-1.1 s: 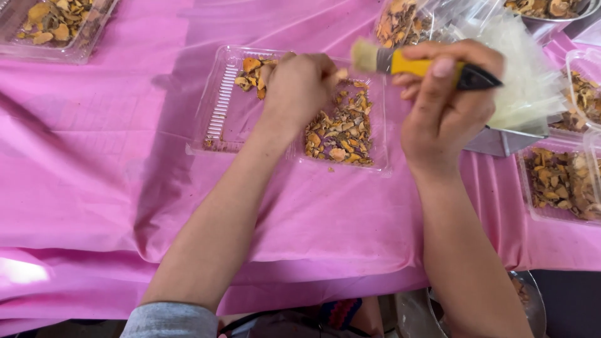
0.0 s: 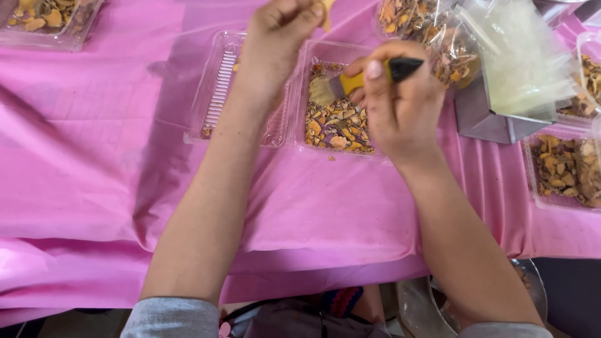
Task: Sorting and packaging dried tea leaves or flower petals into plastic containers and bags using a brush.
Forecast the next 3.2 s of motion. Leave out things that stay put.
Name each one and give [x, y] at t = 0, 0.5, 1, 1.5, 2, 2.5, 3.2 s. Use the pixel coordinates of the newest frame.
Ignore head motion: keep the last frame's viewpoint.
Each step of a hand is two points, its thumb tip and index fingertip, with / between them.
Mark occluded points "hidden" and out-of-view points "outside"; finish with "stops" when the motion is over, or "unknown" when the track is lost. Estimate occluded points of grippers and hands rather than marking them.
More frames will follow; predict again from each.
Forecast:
yellow and black brush: [362, 80] [408, 57] [420, 54] [379, 73] [395, 62] [406, 61] [402, 61]
small dried petal: hidden hidden [335, 83] [320, 56] hidden hidden hidden
left hand: [319, 12]/[322, 26] [311, 129]/[335, 102] [315, 80]/[328, 88] [316, 70]/[331, 72] [314, 62]/[325, 61] [312, 93]/[303, 87] [308, 113]/[314, 116]
right hand: [390, 56]/[378, 54] [431, 42]/[419, 40] [449, 39]/[441, 35] [408, 59]/[393, 53] [411, 65]/[396, 53] [421, 46]/[414, 43] [418, 47]/[412, 44]

